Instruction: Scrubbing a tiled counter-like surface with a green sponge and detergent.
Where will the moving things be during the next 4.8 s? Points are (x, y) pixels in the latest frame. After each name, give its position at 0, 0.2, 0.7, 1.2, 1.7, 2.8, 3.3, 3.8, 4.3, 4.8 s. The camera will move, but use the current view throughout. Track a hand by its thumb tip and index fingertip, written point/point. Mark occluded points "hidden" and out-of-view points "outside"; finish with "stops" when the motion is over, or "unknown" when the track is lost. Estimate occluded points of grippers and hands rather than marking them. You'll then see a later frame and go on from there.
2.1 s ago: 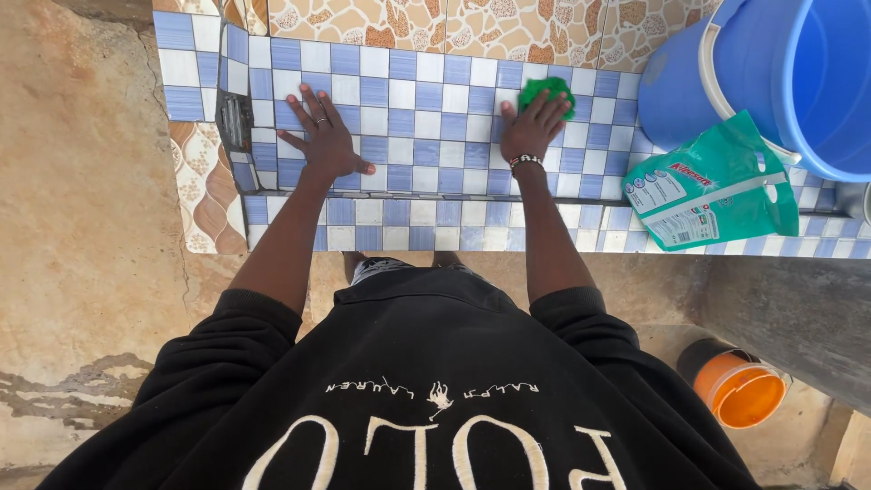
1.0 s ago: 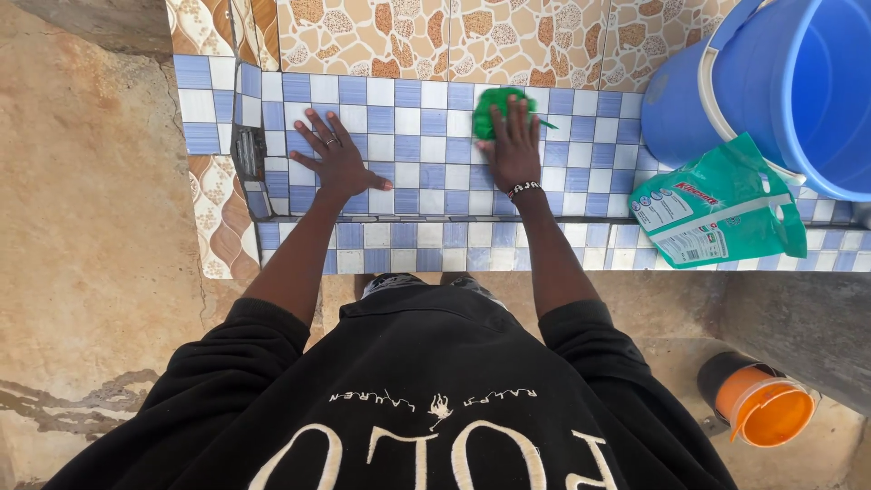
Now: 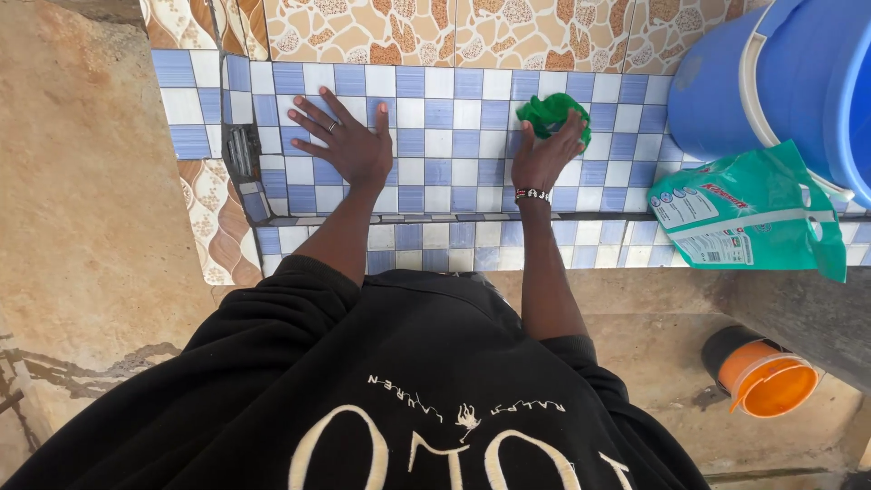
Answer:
green mesh sponge: (554, 118) (592, 120) (439, 113) (472, 94) hidden (548, 98) outside outside outside outside
right hand: (520, 120)/(563, 104) (549, 102)/(595, 100) (408, 145)/(439, 107) (438, 103)/(478, 74) unknown

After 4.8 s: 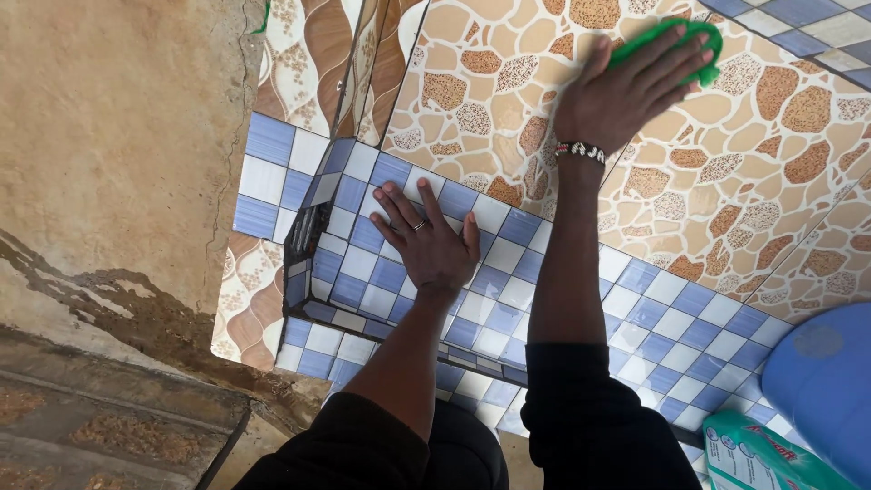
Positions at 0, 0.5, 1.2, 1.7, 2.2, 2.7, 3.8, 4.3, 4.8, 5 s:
green mesh sponge: (670, 52) (674, 95) (680, 150) (556, 166) (646, 164) (646, 302) (620, 160) (644, 265) (671, 337) (680, 362)

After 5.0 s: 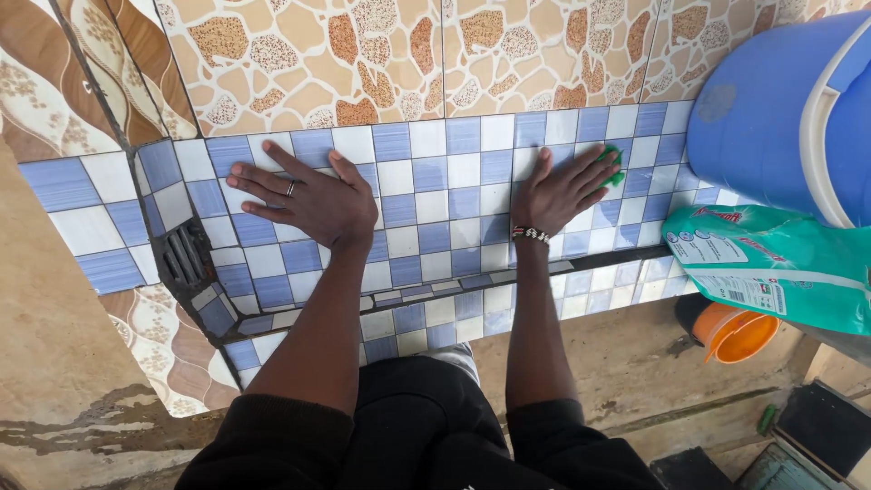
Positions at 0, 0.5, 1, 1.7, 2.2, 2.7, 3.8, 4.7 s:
green mesh sponge: (608, 166) (629, 155) (649, 143) (637, 74) (500, 108) hidden hidden (533, 211)
left hand: (331, 152)/(262, 147) (310, 152)/(242, 147) (309, 149)/(240, 145) (315, 154)/(245, 148) (320, 152)/(250, 144) (331, 153)/(263, 146) (318, 235)/(288, 199) (319, 241)/(277, 182)

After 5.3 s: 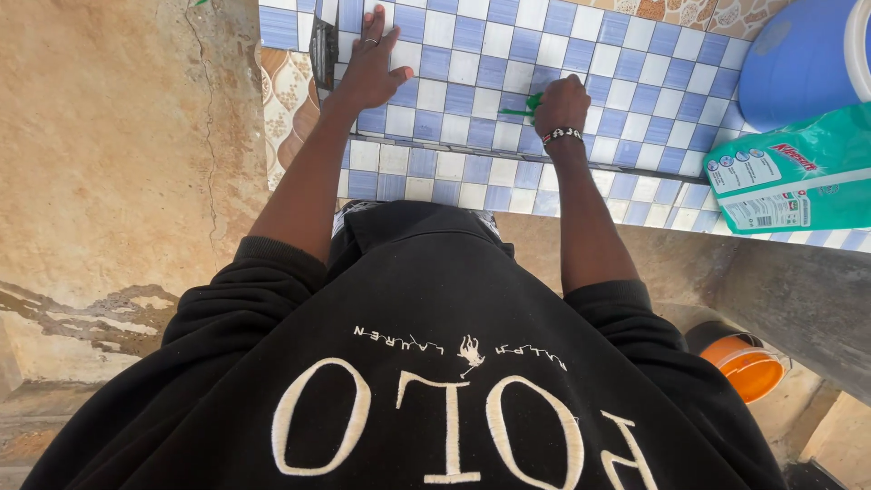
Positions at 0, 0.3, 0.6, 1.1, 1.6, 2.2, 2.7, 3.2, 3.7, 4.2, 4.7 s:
green mesh sponge: (535, 105) (427, 117) (490, 92) (389, 81) (397, 114) (429, 81) (453, 23) (396, 111) (376, 107) (358, 111) (369, 115)
left hand: (412, 74)/(395, 30) (404, 49)/(391, 25) (354, 5)/(358, 37) (341, 9)/(358, 14) (324, 5)/(353, 9) (321, 7)/(333, 5) (354, 26)/(345, 25) (362, 46)/(349, 28) stops
right hand: (537, 102)/(537, 107) (443, 116)/(440, 116) (490, 100)/(496, 90) (409, 70)/(407, 64) (399, 100)/(409, 97) (443, 58)/(440, 58) (452, 24)/(451, 14) (395, 118)/(399, 109) (371, 81)/(370, 86) (361, 93)/(363, 89) (378, 114)/(374, 109)

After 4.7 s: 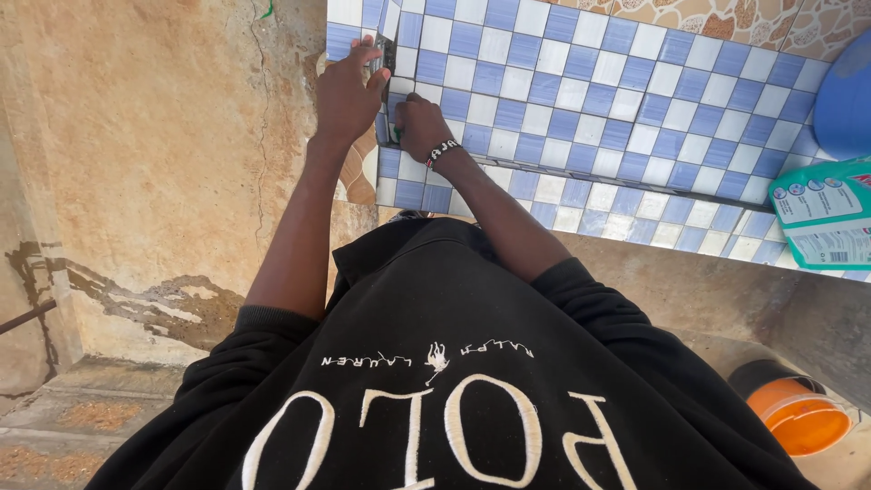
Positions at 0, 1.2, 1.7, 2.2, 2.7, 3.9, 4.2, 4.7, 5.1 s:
green mesh sponge: (396, 132) (487, 63) (425, 105) (466, 134) (500, 158) (490, 101) (589, 125) (599, 79) (596, 86)
left hand: (385, 72)/(378, 53) (386, 65)/(362, 48) (381, 61)/(351, 47) (381, 61)/(351, 49) (392, 66)/(364, 56) (391, 61)/(371, 55) (393, 63)/(371, 48) (448, 141)/(413, 73) (450, 149)/(412, 75)
right hand: (405, 130)/(401, 126) (445, 111)/(483, 64) (425, 143)/(425, 97) (506, 138)/(507, 140) (506, 137)/(511, 135) (499, 117)/(490, 101) (569, 140)/(570, 120) (531, 102)/(570, 70) (523, 104)/(570, 70)

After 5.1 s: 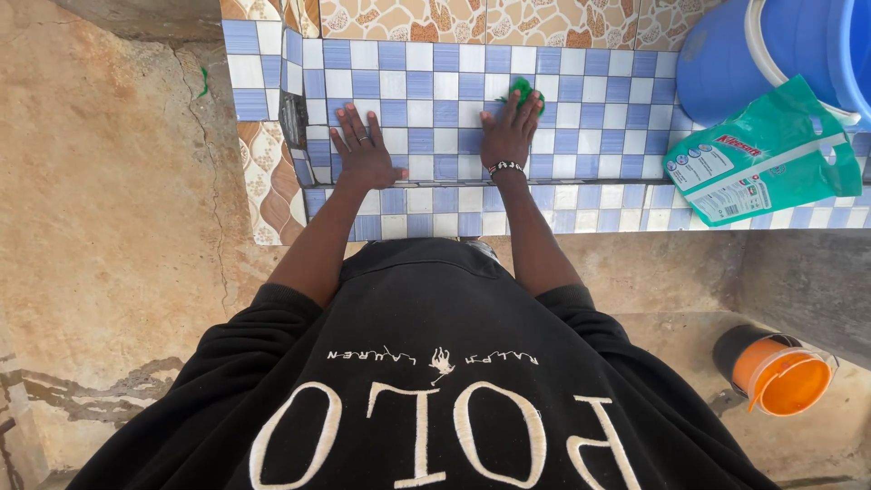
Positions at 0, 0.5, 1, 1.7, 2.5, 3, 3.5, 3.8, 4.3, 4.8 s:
green mesh sponge: (524, 97) (469, 96) (438, 128) (578, 126) (568, 111) (490, 112) (479, 138) (466, 155) (472, 136) (453, 134)
left hand: (410, 172)/(366, 113) (409, 171)/(359, 112) (407, 170)/(356, 112) (424, 162)/(374, 101) (416, 173)/(364, 119) (414, 175)/(361, 123) (415, 171)/(364, 120) (450, 142)/(434, 130) (455, 114)/(454, 135) (447, 123)/(435, 133)
right hand: (466, 121)/(500, 87) (455, 140)/(479, 98) (451, 159)/(447, 114) (512, 126)/(543, 102) (508, 133)/(535, 104) (469, 151)/(491, 119) (495, 152)/(488, 113) (479, 148)/(478, 125) (506, 127)/(509, 113) (627, 163)/(649, 163)

